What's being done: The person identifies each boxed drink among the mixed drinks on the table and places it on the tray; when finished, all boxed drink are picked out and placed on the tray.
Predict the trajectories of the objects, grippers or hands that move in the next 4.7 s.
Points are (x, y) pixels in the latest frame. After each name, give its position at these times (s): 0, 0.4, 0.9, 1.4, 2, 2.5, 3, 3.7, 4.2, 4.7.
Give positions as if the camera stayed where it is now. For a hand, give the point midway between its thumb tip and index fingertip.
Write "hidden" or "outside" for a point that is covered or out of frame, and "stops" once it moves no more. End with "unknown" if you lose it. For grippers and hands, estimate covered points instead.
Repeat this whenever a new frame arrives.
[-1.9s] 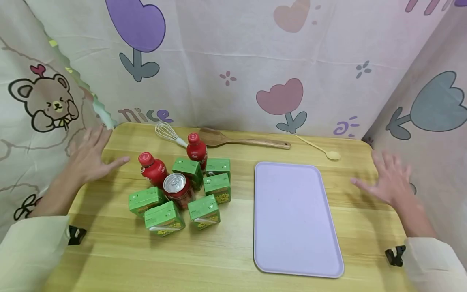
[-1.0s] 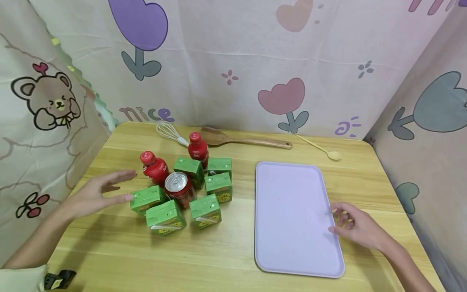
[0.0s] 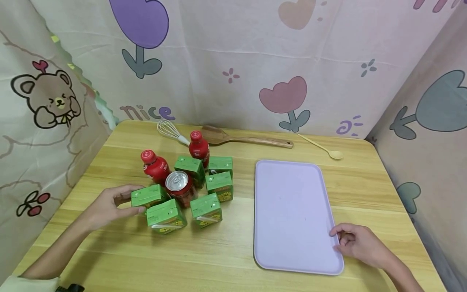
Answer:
lavender plastic tray: (296, 215) (292, 210) (288, 203) stops
green drink carton: (150, 199) (150, 199) (148, 197) (141, 191) (136, 182) (161, 173) (203, 164) (250, 153) (276, 146) (299, 148)
left hand: (137, 201) (137, 200) (136, 197) (127, 187) (117, 176) (145, 164) (190, 152) (243, 139) (270, 132) (298, 138)
right hand: (332, 246) (327, 238) (322, 229) stops

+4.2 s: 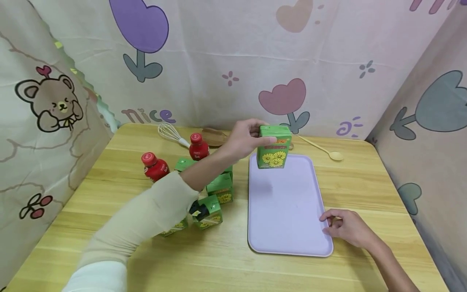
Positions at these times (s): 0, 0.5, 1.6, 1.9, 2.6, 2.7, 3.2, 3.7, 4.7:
green drink carton: (274, 147) (298, 149) (305, 154) stops
left hand: (269, 134) (297, 140) (303, 147) (303, 147) (301, 143) (301, 143) (300, 144) (243, 155) (162, 199)

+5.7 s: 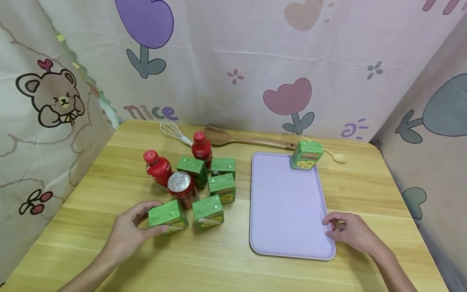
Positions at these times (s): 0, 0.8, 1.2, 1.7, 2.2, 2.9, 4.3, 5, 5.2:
green drink carton: (169, 218) (166, 219) (165, 215) (164, 208) (170, 197) (208, 178) (300, 172) (309, 179) (313, 179)
left hand: (158, 217) (159, 217) (156, 214) (153, 205) (161, 192) (201, 169) (300, 165) (312, 172) (315, 172)

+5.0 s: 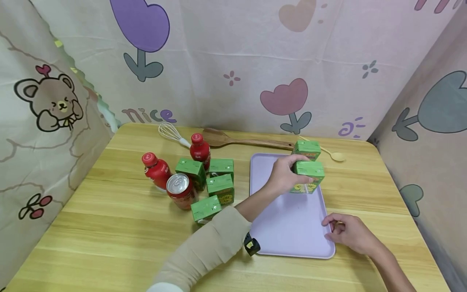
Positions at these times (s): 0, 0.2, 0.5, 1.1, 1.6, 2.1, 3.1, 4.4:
left hand: (310, 171) (313, 171) (311, 171) (312, 168) (309, 166) (311, 164) (217, 185) (206, 208)

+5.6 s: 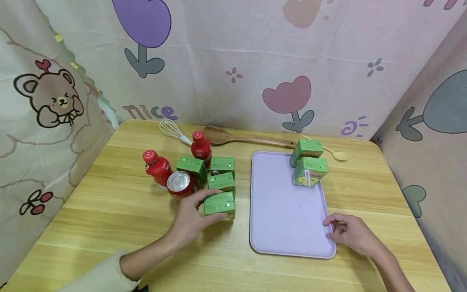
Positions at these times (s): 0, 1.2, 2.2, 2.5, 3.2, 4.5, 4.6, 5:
green drink carton: (220, 206) (279, 201) (313, 195) (318, 196) (317, 194) (313, 195) stops
left hand: (220, 205) (281, 200) (316, 194) (321, 195) (321, 192) (251, 182) (242, 181) (225, 181)

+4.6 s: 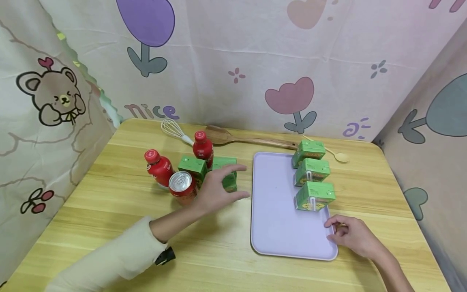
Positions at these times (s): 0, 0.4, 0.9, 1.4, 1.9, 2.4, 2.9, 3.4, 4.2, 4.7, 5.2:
green drink carton: (230, 182) (230, 182) (224, 189) (225, 189) (226, 191) (237, 191) (256, 188) (270, 184) (280, 162) (279, 154) (281, 155)
left hand: (245, 181) (227, 181) (224, 185) (224, 184) (226, 185) (237, 185) (254, 181) (269, 176) (281, 154) (279, 148) (280, 148)

